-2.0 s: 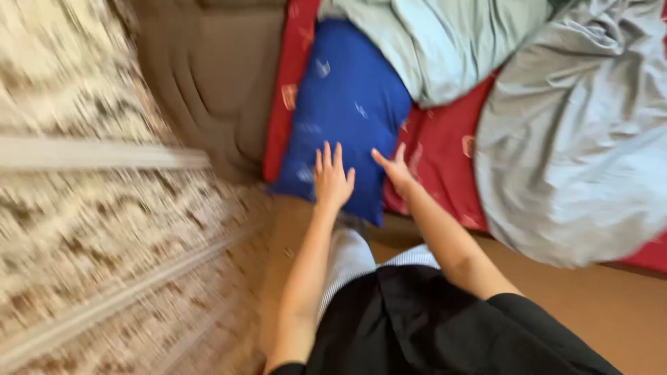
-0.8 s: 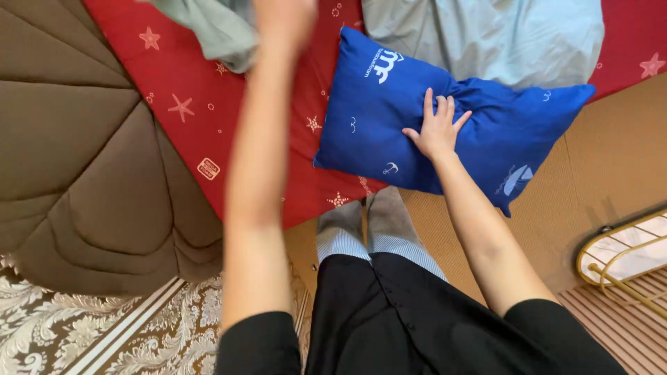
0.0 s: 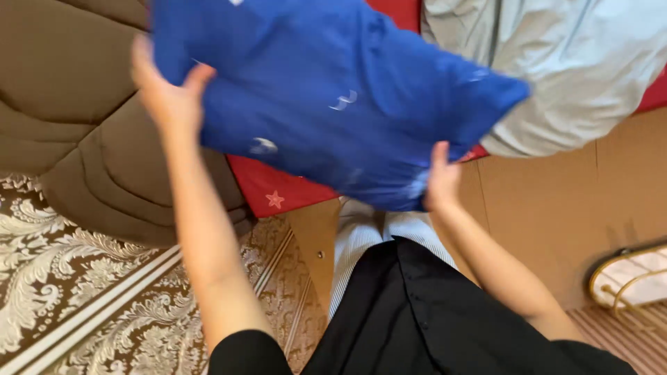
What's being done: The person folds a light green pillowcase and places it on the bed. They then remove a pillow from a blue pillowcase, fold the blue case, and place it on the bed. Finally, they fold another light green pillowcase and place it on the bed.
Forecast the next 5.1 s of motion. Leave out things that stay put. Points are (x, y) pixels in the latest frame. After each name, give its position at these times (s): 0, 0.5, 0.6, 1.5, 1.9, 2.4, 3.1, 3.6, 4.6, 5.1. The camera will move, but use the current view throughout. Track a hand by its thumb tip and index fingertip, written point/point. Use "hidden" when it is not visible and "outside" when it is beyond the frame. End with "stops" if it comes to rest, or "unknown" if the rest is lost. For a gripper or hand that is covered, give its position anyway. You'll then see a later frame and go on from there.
blue pillow with white nautical print: (328, 99) (241, 122) (241, 121) (292, 104) stops
crumpled grey-green cloth: (558, 68) (558, 68) (558, 68) (558, 68) outside outside (364, 28) stops
light green pillowcase with white piping: hidden hidden hidden hidden outside outside outside outside (604, 1) (581, 45)
left hand: (210, 71)/(140, 38) (326, 176)/(323, 172) (322, 181)/(321, 177) (513, 103)/(523, 70) (624, 81)/(639, 27) outside (552, 69)/(540, 62) (546, 43)/(540, 18) outside (506, 145)/(506, 140)
right hand: (441, 144)/(434, 170) (365, 190)/(377, 176) (383, 171)/(399, 152) (584, 78)/(621, 51) outside outside (648, 16)/outside (644, 47)/(656, 46) unknown

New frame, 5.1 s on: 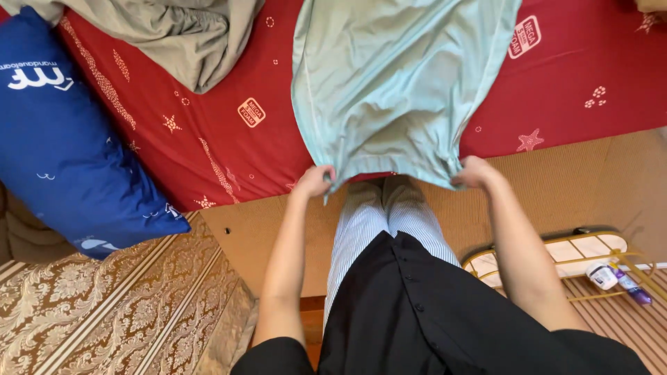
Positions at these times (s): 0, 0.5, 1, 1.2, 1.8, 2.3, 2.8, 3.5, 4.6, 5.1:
light green pillowcase with white piping: (391, 89) (400, 51) (399, 81) (396, 88) (398, 50) (406, 41) (393, 42) (404, 50) outside (397, 131)
left hand: (326, 181)/(329, 173) (286, 73)/(266, 66) (320, 158)/(312, 143) (355, 141)/(370, 128) (389, 58)/(397, 45) (312, 25)/outside (344, 66)/(348, 60) (300, 37)/(292, 14) (231, 58)/(235, 38) (295, 198)/(300, 194)
right hand: (454, 177)/(460, 164) (521, 36)/(549, 21) (477, 147)/(499, 132) (475, 120)/(487, 87) (437, 9)/outside outside outside outside outside (480, 198)/(473, 190)

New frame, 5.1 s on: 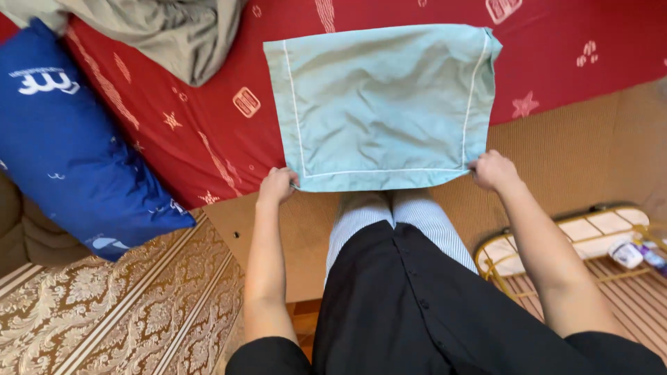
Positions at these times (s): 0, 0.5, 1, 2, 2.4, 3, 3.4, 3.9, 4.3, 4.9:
light green pillowcase with white piping: (384, 109) (380, 103) (383, 95) (385, 81) (419, 80) (421, 77) (424, 80) (429, 77) (426, 90) (192, 139)
left hand: (291, 187)/(295, 183) (285, 121)/(283, 117) (271, 89)/(270, 85) (307, 97)/(270, 76) (382, 109)/(375, 77) (388, 99)/(387, 82) (385, 104)/(383, 73) (401, 99)/(392, 69) (373, 109)/(373, 91) (158, 182)/(136, 164)
right hand: (475, 176)/(469, 170) (474, 101)/(467, 98) (493, 66)/(497, 67) (405, 89)/(420, 62) (357, 122)/(390, 95) (471, 94)/(480, 75) (471, 98)/(475, 81) (454, 87)/(480, 55) (451, 106)/(459, 95) (214, 143)/(215, 111)

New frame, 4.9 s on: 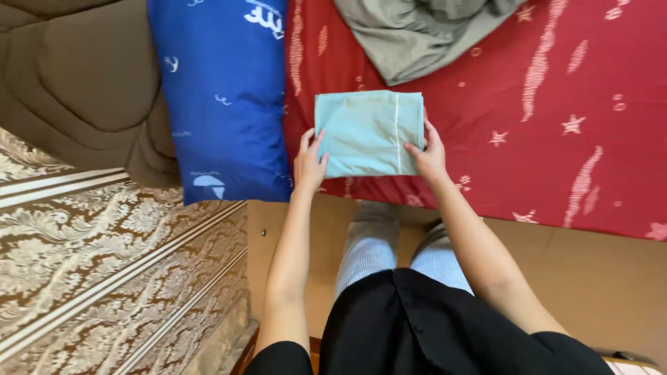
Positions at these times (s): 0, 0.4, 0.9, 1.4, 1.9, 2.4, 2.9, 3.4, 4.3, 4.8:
light green pillowcase with white piping: (369, 133) (352, 129) (351, 120) stops
left hand: (329, 157)/(325, 132) (335, 161)/(334, 137) (482, 209)/(496, 194) outside outside outside outside outside outside outside
right hand: (406, 147)/(423, 120) (408, 159)/(430, 139) (529, 227)/(547, 212) outside outside outside outside outside outside outside

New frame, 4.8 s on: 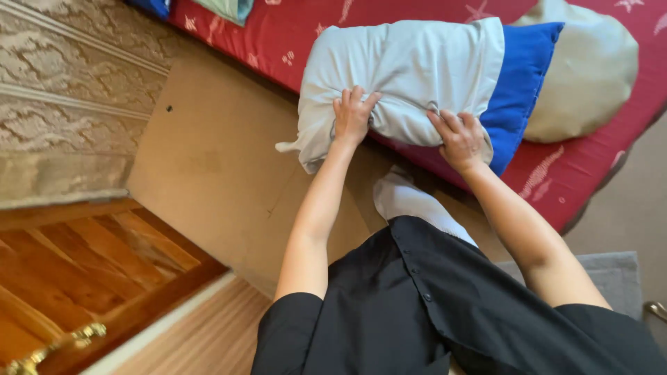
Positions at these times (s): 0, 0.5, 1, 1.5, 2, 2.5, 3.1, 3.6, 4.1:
blue pillow with white nautical print: (498, 92) (411, 29) (409, 64) (371, 39) (396, 59) (398, 54) (412, 46) (408, 51) (415, 32)
light grey pillowcase: (396, 85) outside outside outside (304, 21) (296, 16) outside (306, 8) outside
left hand: (365, 110)/(378, 98) (295, 25)/(307, 9) (366, 12)/outside outside outside (325, 68)/(339, 58) (316, 11)/(323, 12) outside (337, 18)/outside
right hand: (445, 140)/(429, 115) (351, 61)/(343, 32) (346, 46)/(360, 37) (317, 36)/(317, 19) (398, 48)/(395, 28) (368, 40)/(369, 12) (387, 38)/(397, 9) (365, 19)/outside (356, 43)/(371, 10)

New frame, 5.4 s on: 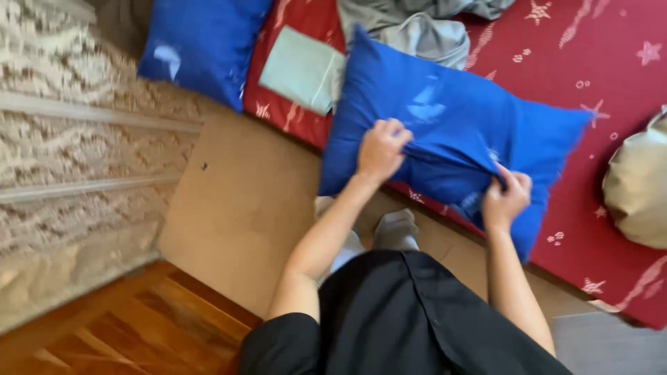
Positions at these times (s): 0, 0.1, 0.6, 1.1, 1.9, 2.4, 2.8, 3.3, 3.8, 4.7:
blue pillow with white nautical print: (443, 141) (392, 131) (205, 46) outside outside outside stops
light grey pillowcase: (422, 42) (422, 42) (422, 42) (422, 42) (422, 42) (422, 42) (419, 45) (438, 87) (462, 121) (503, 87)
left hand: (404, 148)/(410, 141) (351, 154)/(346, 142) (155, 97)/(138, 90) outside (170, 4)/outside (295, 85)/(308, 77) (362, 109)/(371, 90) (389, 106)/(399, 102) (408, 63)/(418, 62) (443, 57)/(442, 38)
right hand: (497, 180)/(499, 168) (449, 153)/(446, 141) (229, 27)/(211, 13) outside (187, 9)/outside (318, 112)/(325, 111) (404, 123)/(409, 102) (452, 144)/(456, 136) (503, 155)/(508, 154) (532, 105)/(528, 109)

